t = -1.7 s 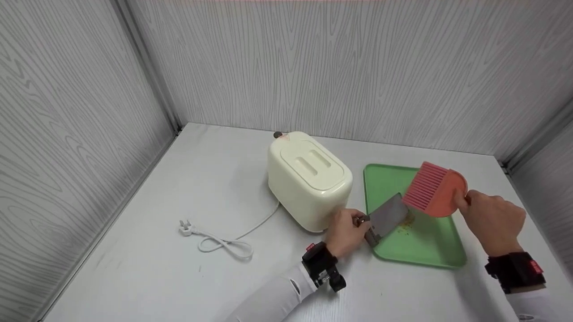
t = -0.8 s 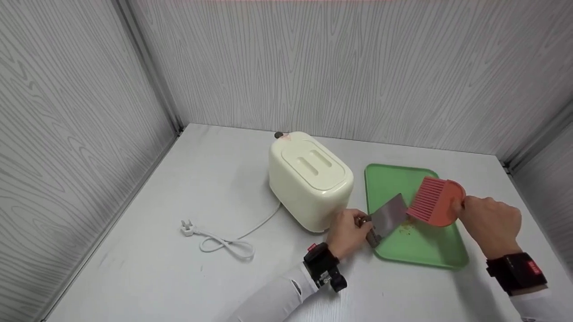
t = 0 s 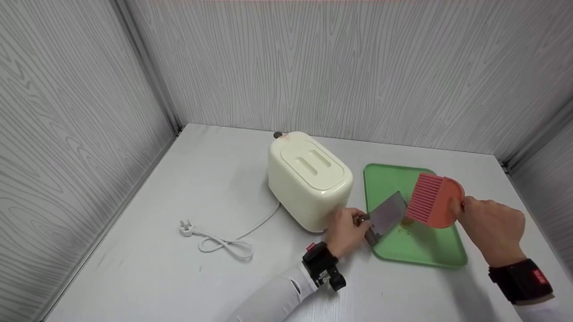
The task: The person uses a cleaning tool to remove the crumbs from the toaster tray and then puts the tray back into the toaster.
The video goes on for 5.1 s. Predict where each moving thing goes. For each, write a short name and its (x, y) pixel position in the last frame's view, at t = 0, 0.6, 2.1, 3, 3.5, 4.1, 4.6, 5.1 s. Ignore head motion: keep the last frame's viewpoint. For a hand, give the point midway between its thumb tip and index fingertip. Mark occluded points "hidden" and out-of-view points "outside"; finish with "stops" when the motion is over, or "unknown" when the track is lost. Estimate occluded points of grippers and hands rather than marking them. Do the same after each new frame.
orange hand brush with pink bristles: (445, 203) (444, 203) (420, 217) (438, 208) (446, 200) (437, 196) (444, 205) (445, 207)
right hand: (466, 207) (467, 208) (437, 219) (455, 211) (463, 206) (452, 201) (466, 211) (463, 213)

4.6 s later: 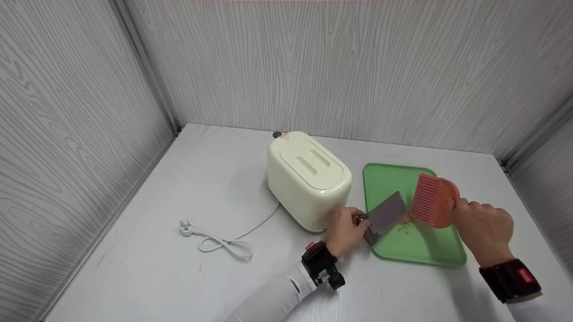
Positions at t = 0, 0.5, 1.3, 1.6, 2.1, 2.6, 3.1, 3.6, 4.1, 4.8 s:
gray metal crumb tray: (385, 216) (383, 215) (374, 232) (373, 229) (381, 213) (384, 218) (387, 221) (383, 226) (382, 223) (387, 218)
orange hand brush with pink bristles: (443, 204) (444, 206) (408, 223) (412, 226) (425, 226) (440, 216) (438, 202) (414, 206) (425, 209) (446, 203)
right hand: (465, 210) (462, 212) (423, 224) (426, 228) (439, 226) (456, 219) (455, 203) (430, 204) (440, 209) (463, 206)

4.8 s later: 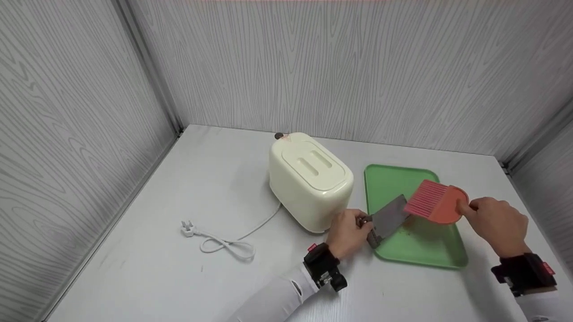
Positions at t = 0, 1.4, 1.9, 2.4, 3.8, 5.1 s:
orange hand brush with pink bristles: (448, 205) (441, 201) (454, 200) (447, 209) (433, 221) (453, 205)
right hand: (464, 207) (457, 203) (470, 205) (468, 212) (453, 219) (478, 213)

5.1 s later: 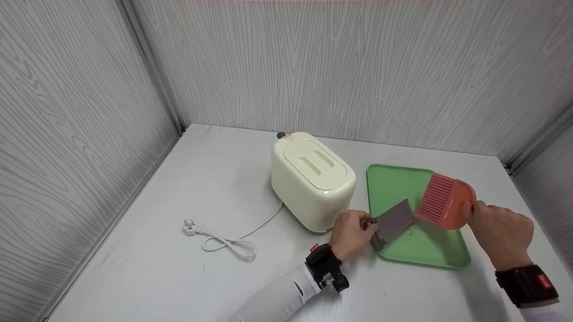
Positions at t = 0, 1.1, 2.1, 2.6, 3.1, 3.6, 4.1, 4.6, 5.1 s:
gray metal crumb tray: (393, 224) (392, 224) (393, 224) (394, 224) (394, 224) (393, 224) (390, 221) (383, 225) (379, 228)
orange hand brush with pink bristles: (456, 205) (449, 206) (453, 209) (460, 202) (457, 207) (455, 211) (471, 218) (479, 223) (491, 224)
left hand: (371, 220) (371, 220) (371, 221) (371, 220) (372, 221) (370, 220) (365, 221) (359, 226) (355, 229)
right hand: (481, 213) (475, 214) (478, 220) (483, 213) (474, 215) (474, 219) (490, 227) (493, 234) (505, 235)

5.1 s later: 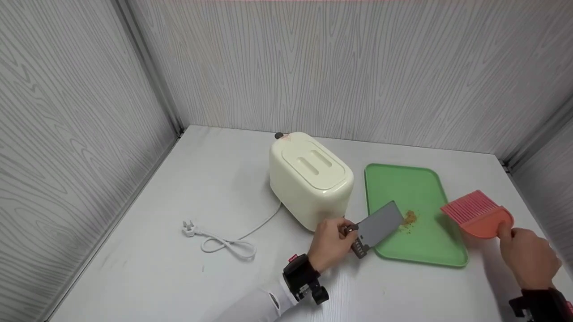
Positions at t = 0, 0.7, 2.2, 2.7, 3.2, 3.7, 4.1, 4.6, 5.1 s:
orange hand brush with pink bristles: (487, 222) (495, 224) (493, 231) stops
right hand: (503, 233) (510, 232) (508, 238) (505, 240) (494, 234) (453, 220) (412, 223) (377, 232) (359, 235)

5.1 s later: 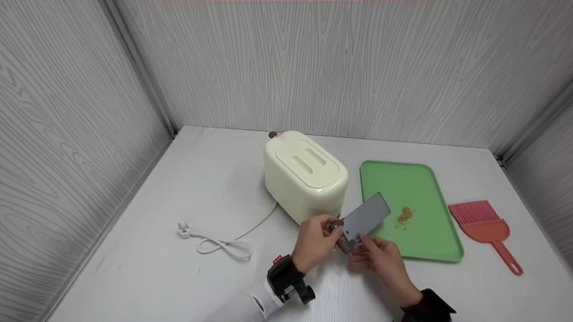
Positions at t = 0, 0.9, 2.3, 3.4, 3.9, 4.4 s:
gray metal crumb tray: (364, 221) (365, 221) (357, 242) (359, 239) (365, 248) (363, 250)
left hand: (338, 222) (340, 227) (344, 255) (350, 250) (327, 217) (319, 193)
right hand: (355, 233) (356, 234) (360, 256) (366, 258) (376, 264) (380, 260)

